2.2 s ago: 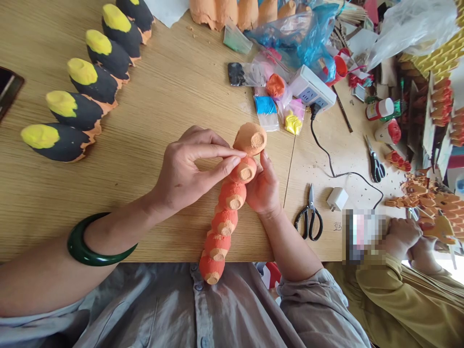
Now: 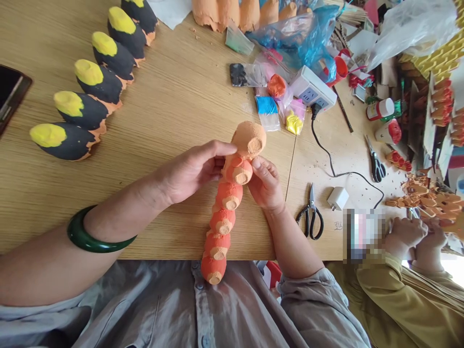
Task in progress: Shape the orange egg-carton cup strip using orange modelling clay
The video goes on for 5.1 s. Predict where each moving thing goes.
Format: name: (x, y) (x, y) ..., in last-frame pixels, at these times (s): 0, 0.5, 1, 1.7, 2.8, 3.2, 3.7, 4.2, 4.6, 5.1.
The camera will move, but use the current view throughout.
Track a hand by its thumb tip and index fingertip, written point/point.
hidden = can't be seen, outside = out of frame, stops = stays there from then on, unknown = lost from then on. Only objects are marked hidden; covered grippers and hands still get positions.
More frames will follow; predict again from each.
orange egg-carton cup strip: (228, 200) (229, 202) (238, 200) (240, 198) (234, 200) (234, 201) (237, 200) (233, 201) (235, 201) (241, 198)
left hand: (248, 148)/(235, 167) (249, 160)/(239, 171) (249, 166)/(245, 172) (247, 156)/(245, 169) (255, 165)/(242, 171) (247, 158)/(238, 168) (247, 160)/(244, 166) (249, 159)/(238, 169) (246, 160)/(237, 167) (256, 168)/(249, 170)
right hand: (247, 153)/(246, 172) (247, 153)/(241, 169) (251, 146)/(238, 158) (252, 143)/(243, 157) (247, 149)/(240, 166) (246, 148)/(239, 163) (250, 146)/(241, 159) (244, 150)/(240, 166) (245, 151)/(243, 166) (249, 146)/(243, 160)

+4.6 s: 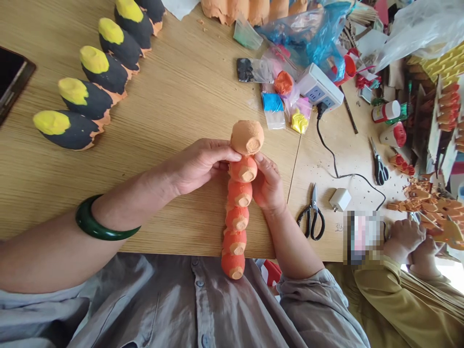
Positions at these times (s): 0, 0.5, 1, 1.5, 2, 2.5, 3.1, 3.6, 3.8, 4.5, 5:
orange egg-carton cup strip: (239, 198) (246, 195) (247, 195) (244, 196) (246, 195) (248, 194) (249, 194) (246, 194) stops
left hand: (252, 156)/(242, 164) (263, 165)/(254, 167) (254, 158)/(248, 169) (256, 158)/(250, 166) (261, 171)/(255, 168) (254, 171)/(256, 166) (258, 178)/(253, 167) (259, 153)/(250, 168) (260, 165)/(251, 169) (256, 166)/(249, 169) (258, 167)/(246, 172)
right hand: (251, 147)/(248, 163) (256, 143)/(247, 157) (255, 144)/(249, 156) (256, 145)/(249, 158) (254, 144)/(248, 153) (257, 142)/(252, 151) (255, 146)/(251, 152) (254, 140)/(251, 155) (252, 144)/(248, 156) stops

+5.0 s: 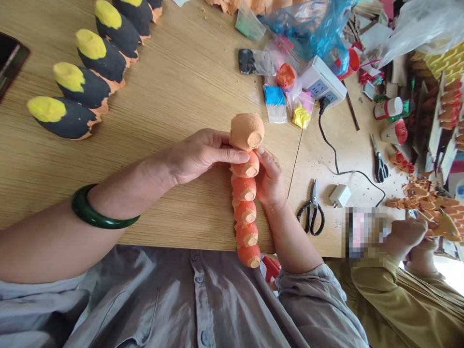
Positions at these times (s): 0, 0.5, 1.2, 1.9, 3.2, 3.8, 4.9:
orange egg-carton cup strip: (245, 189) (243, 191) (252, 183) (253, 183) (230, 172) (223, 172) (224, 173)
left hand: (261, 159)/(248, 164) (253, 153)/(243, 159) (262, 156)/(259, 151) (262, 164)/(264, 140) (235, 113)/(226, 119) (231, 115)/(221, 117) (227, 123)/(230, 117)
right hand: (251, 138)/(248, 152) (251, 136)/(249, 153) (264, 137)/(263, 144) (268, 132)/(258, 143) (258, 140)/(263, 136) (259, 132)/(256, 130) (262, 133)/(258, 137)

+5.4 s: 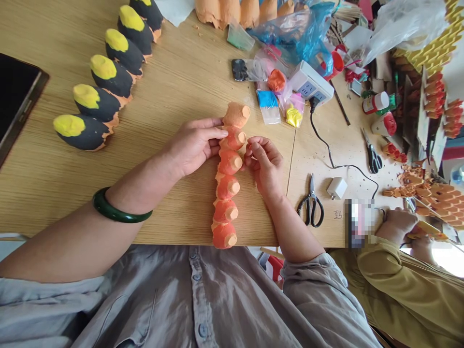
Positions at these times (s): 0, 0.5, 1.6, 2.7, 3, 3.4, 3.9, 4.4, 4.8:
small lump of orange clay: (250, 147) (252, 147) (251, 148) (249, 150) (250, 148) (248, 151) (249, 148) (249, 165) (258, 159)
left hand: (230, 134)/(235, 126) (236, 134)/(241, 128) (254, 148)/(254, 146) (250, 153)/(249, 147) (249, 151)/(254, 148) (247, 148)/(246, 156) (246, 119)/(236, 125) (240, 127)/(229, 130) (236, 122)/(228, 128)
right hand: (248, 136)/(249, 144) (250, 136)/(252, 143) (253, 137)/(248, 152) (253, 136)/(248, 157) (253, 137)/(247, 156) (250, 140)/(246, 158) (250, 138)/(249, 145) (237, 142)/(244, 156) (243, 137)/(258, 158)

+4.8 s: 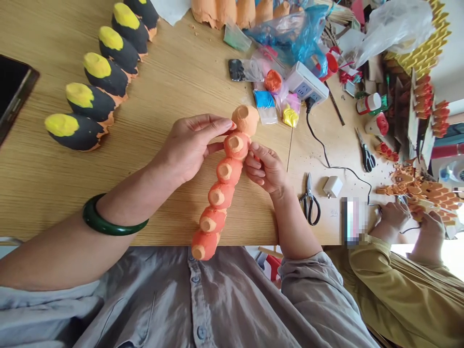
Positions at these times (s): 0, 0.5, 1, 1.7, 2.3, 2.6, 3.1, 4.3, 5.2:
orange egg-carton cup strip: (226, 182) (250, 175) (246, 176) (244, 179) (241, 176) (236, 174) stops
tiny pinch of orange clay: (233, 126) (238, 127) (248, 137) hidden hidden hidden hidden hidden hidden
left hand: (234, 121)/(226, 127) (244, 124)/(239, 125) (249, 142)/(251, 144) (254, 150)/(235, 134) (255, 145)/(246, 149) (257, 141)/(246, 147) (253, 139)/(247, 152) (257, 149)/(248, 149) (257, 149)/(248, 149)
right hand: (241, 137)/(256, 158) (258, 138)/(269, 155) (258, 130)/(265, 155) (254, 127)/(262, 156) (254, 133)/(263, 154) (257, 132)/(256, 148) (249, 130)/(254, 150) stops

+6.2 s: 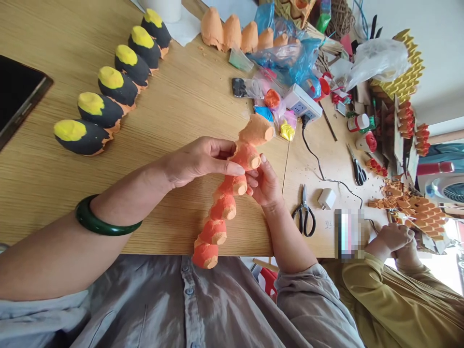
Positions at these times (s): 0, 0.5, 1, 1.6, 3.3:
orange egg-carton cup strip: (231, 190) (229, 189) (223, 192) (218, 182) hidden
small lump of orange clay: (249, 191) (246, 192) (241, 191) (248, 166) (244, 155)
left hand: (253, 176)/(251, 168) (261, 153)/(246, 169) (250, 148)/(241, 164) (243, 133)/(238, 153) unknown
right hand: (262, 152)/(253, 169) (262, 153)/(251, 168) (248, 149)/(245, 170) (245, 142)/(249, 165) (237, 149)/(243, 151)

